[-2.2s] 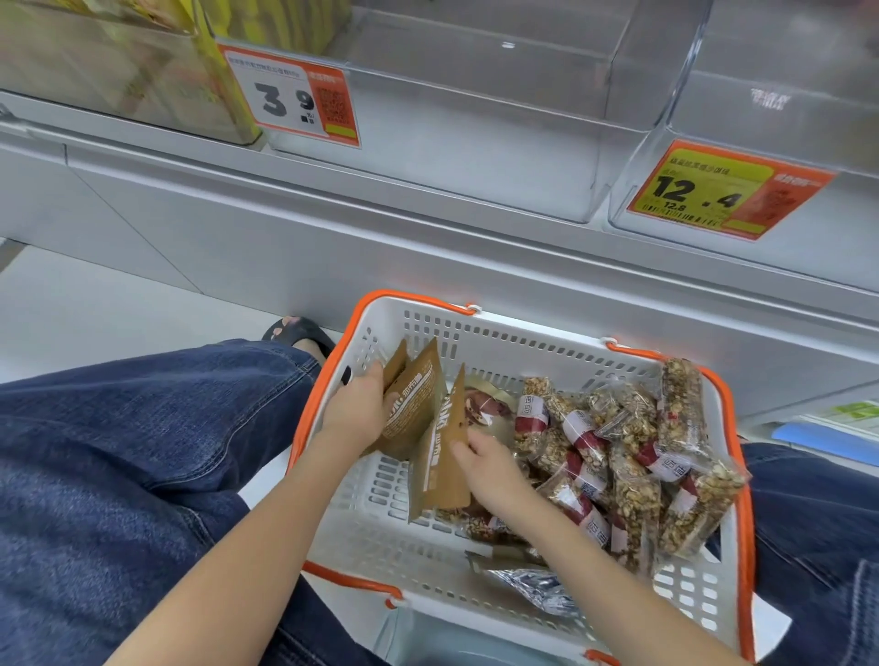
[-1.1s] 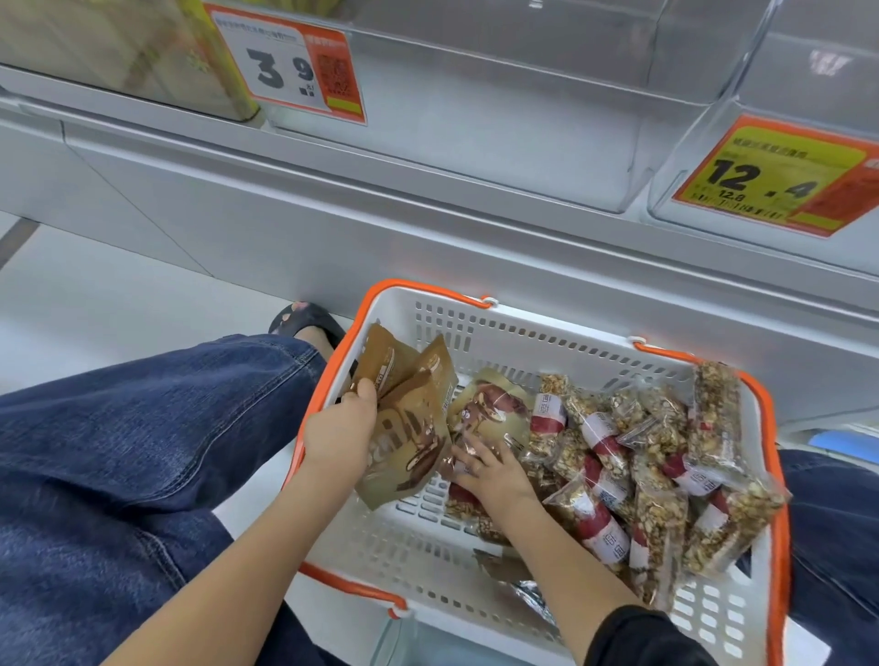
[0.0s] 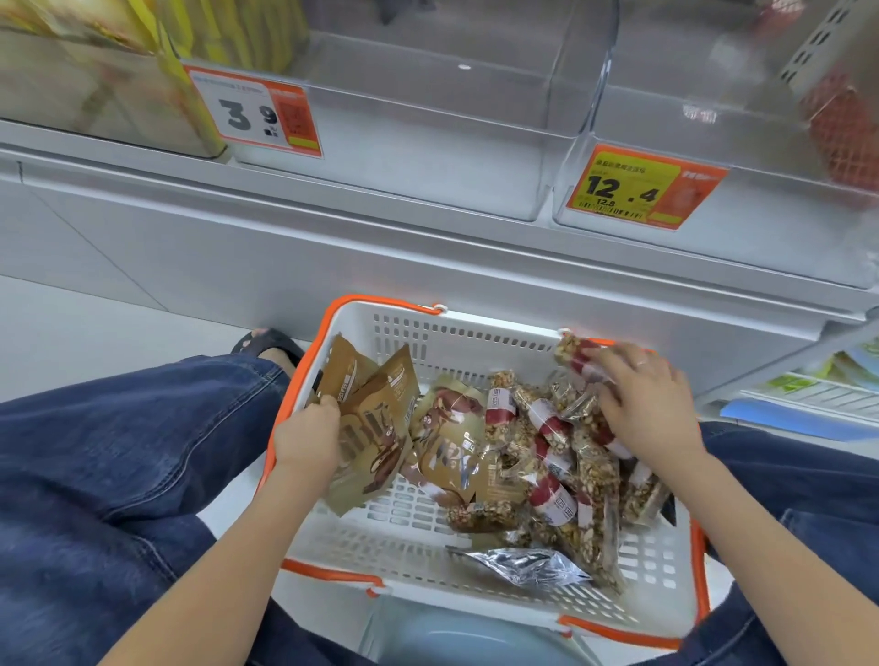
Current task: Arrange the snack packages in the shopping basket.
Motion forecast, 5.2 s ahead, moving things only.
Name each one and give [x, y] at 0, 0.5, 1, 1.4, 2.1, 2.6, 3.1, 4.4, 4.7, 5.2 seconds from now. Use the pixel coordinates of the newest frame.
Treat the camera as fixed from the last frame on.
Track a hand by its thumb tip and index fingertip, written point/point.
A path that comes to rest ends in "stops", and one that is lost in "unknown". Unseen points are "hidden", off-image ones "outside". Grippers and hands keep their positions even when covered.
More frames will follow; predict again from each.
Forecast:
brown Sablé snack pouch: [369, 448] [371, 449] [375, 436] [371, 436] [371, 454] [363, 464] [387, 507] stops
brown Sablé snack pouch: [446, 428] [446, 428] [446, 428] [443, 417] [453, 354] [504, 341] [421, 395] [366, 449] [369, 450] [366, 471]
clear-wrapped nut bar with red label: [549, 497] [565, 525] [576, 539] stops
left hand: [324, 432]/[324, 398] [328, 427]/[331, 410] [325, 421]/[324, 417] [330, 419]/[322, 414] [325, 433]/[319, 434] [351, 414]/[338, 394] [349, 356]/[365, 351] [313, 438]/[323, 407] [313, 455]/[311, 418] [492, 441]/[486, 422]
right hand: [600, 385]/[588, 350] [586, 539]/[560, 487] [457, 400]/[460, 390] [471, 391]/[468, 392] [519, 352]/[520, 350] [565, 351]/[568, 344] [508, 428]/[500, 424] [504, 420]/[494, 410] [503, 425]/[494, 415] [553, 481]/[538, 462]

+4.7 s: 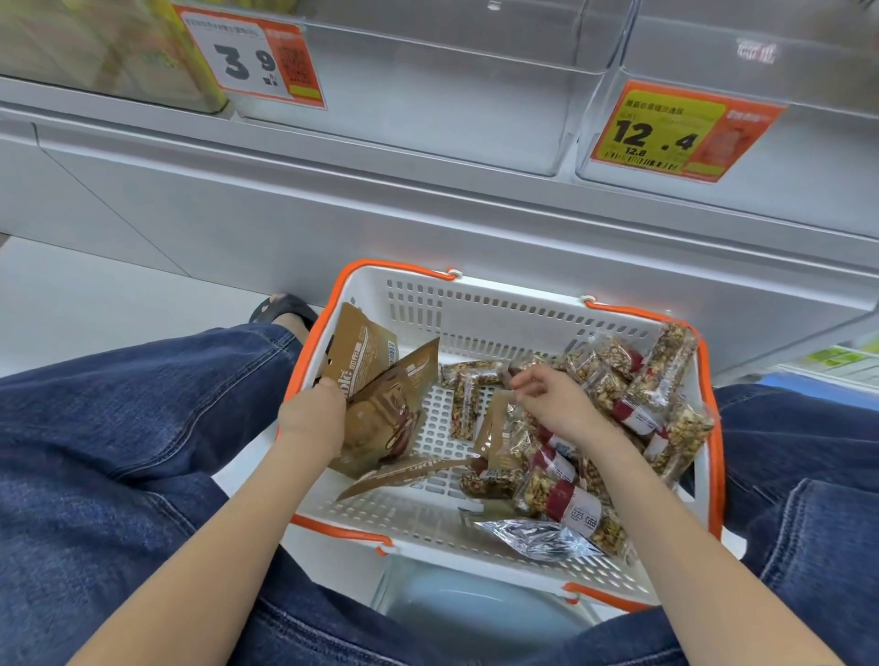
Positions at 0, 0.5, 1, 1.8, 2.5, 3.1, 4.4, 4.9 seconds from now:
brown Sablé snack pouch: [382, 416] [379, 436] [379, 436] [379, 436] [379, 436] [379, 436] [376, 385] [388, 417]
brown Sablé snack pouch: [499, 433] [511, 435] [511, 436] [512, 431] [496, 370] [593, 350] [564, 370] [558, 373]
brown Sablé snack pouch: hidden hidden hidden hidden hidden [515, 296] [506, 314] [503, 317]
left hand: [326, 419]/[324, 383] [506, 410]/[500, 391] [495, 416]/[493, 414] [489, 433]/[484, 427] [476, 323]/[483, 317] [456, 420]/[438, 422] [363, 319]/[375, 306] [377, 399]/[355, 395]
right hand: [517, 395]/[508, 385] [566, 452]/[552, 433] [565, 456]/[558, 448] [565, 453]/[553, 439] [513, 425]/[523, 350] [659, 291]/[652, 298] [597, 318]/[603, 330] [591, 324]/[601, 340]

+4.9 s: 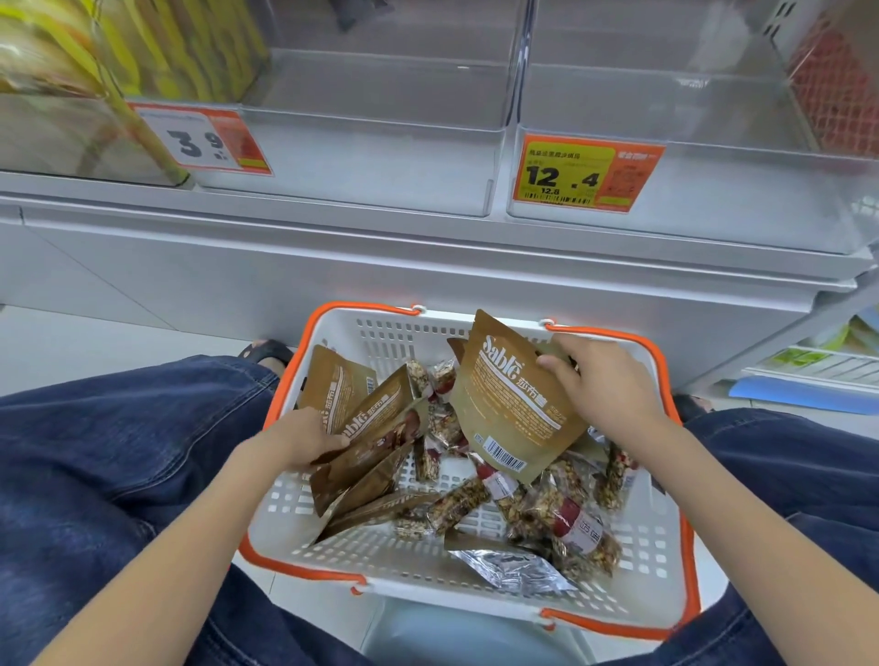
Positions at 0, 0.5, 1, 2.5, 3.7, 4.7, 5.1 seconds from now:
brown Sablé snack pouch: [365, 453] [345, 424] [368, 434] [342, 469] [342, 469] hidden hidden
brown Sablé snack pouch: [512, 398] [511, 403] [511, 410] [494, 414] [468, 462] [478, 458] [473, 464]
brown Sablé snack pouch: [457, 349] [453, 357] [451, 362] [495, 381] [411, 452] [316, 457] [321, 462]
left hand: [352, 436]/[331, 434] [325, 381]/[321, 383] [361, 393]/[393, 371] [443, 390]/[448, 385] [428, 365]/[437, 352] [268, 410]/[280, 401] [289, 440]/[290, 405]
right hand: [539, 348]/[552, 363] [535, 352]/[549, 368] [532, 362]/[546, 373] [533, 348]/[555, 371] [455, 398]/[476, 398] [506, 434]/[511, 394] [510, 443]/[513, 453]

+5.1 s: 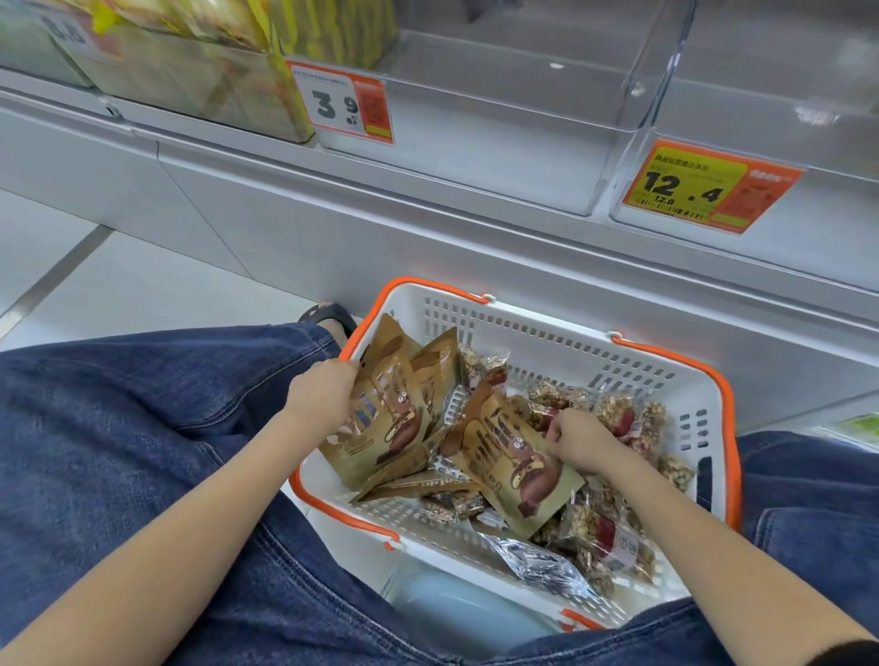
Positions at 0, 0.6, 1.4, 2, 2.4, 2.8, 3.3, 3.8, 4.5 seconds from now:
brown Sablé snack pouch: [511, 460] [485, 353] [363, 266] [397, 270] [395, 299] [399, 308] [388, 307] stops
brown pouch with silver bottom: [538, 564] [538, 564] [538, 564] [538, 564] [538, 564] [538, 564] [540, 562] [549, 470] [447, 320]
left hand: [348, 396]/[353, 365] [461, 423]/[463, 371] [327, 253]/[328, 250] [352, 263]/[361, 257] [366, 278]/[375, 276] [373, 290]/[368, 256] [470, 491]/[474, 451] [449, 462]/[471, 424] [379, 307]/[384, 301]
right hand: [554, 446]/[558, 455] [525, 351]/[517, 351] [575, 324]/[558, 319] [577, 314]/[557, 319] [578, 314]/[558, 317] [590, 330]/[572, 333] [507, 528]/[492, 485] [575, 432]/[575, 453] [540, 399]/[528, 378]

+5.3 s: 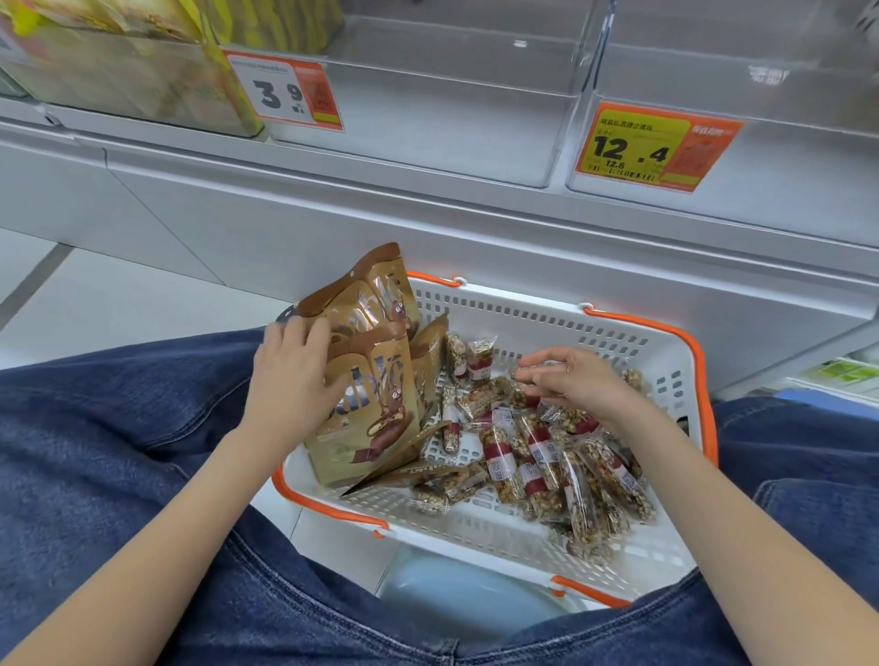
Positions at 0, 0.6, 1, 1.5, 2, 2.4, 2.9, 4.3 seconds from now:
brown Sablé snack pouch: [408, 475] [439, 468] [429, 445] [428, 448] [418, 454] [423, 453] [432, 458] [417, 486]
brown pouch with silver bottom: [361, 405] [347, 382] stops
pair of clear-wrapped nut bars: [449, 488] [449, 488] [441, 461] [443, 474] [478, 503] [592, 351] [605, 395] hidden
left hand: [339, 375]/[323, 335] [424, 461]/[437, 430] [389, 463]/[395, 442] [393, 469]/[398, 449] [384, 471]/[391, 450] [411, 437]/[410, 425] [432, 453]/[429, 425] [515, 422]/[546, 407]
right hand: [535, 385]/[520, 368] [496, 493]/[470, 482] [403, 508]/[413, 481] [434, 510]/[426, 485] [507, 534]/[462, 496] [577, 384]/[569, 318] [613, 390]/[631, 353] [555, 457]/[554, 437]

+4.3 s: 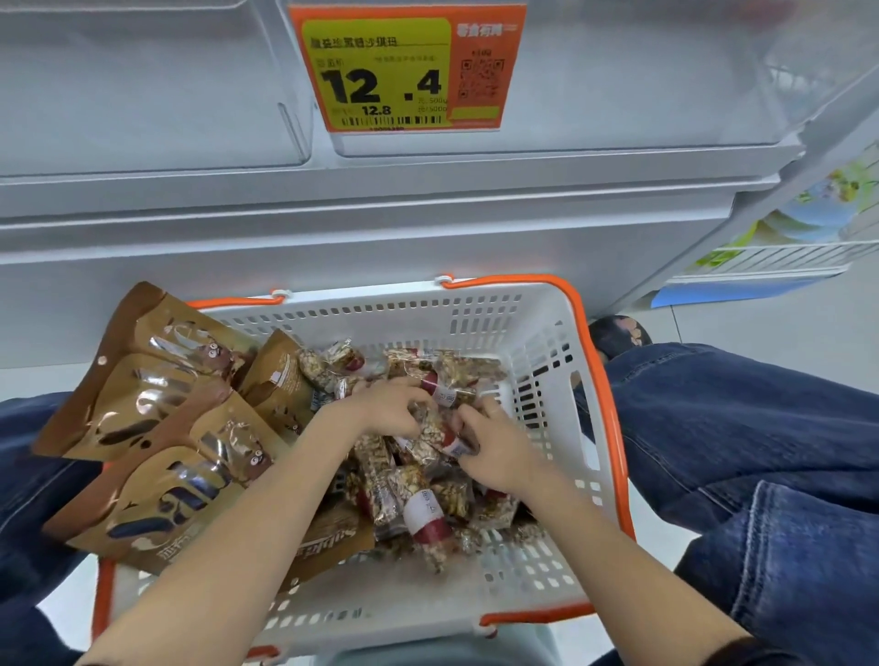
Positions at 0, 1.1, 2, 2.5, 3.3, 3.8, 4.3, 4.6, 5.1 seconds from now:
brown Sablé snack pouch: [327, 542] [327, 542] [312, 538] [304, 535] [308, 536] [315, 525] stops
clear-wrapped nut bar with red label: [446, 437] [481, 332] [446, 353] [425, 364] stops
left hand: [410, 430]/[442, 396] [381, 477]/[384, 404] [330, 533]/[339, 515] [288, 518]/[287, 522] [287, 524]/[293, 528] [298, 510]/[313, 487] [295, 507]/[311, 462] [296, 508]/[306, 464] [310, 515]/[307, 444]
right hand: [462, 454]/[457, 431] [483, 388]/[484, 332] [510, 427]/[457, 426] [436, 521]/[371, 532] [466, 481]/[431, 494] [370, 452]/[326, 430] [377, 424]/[328, 445] [419, 434]/[382, 457] [458, 493]/[418, 482]

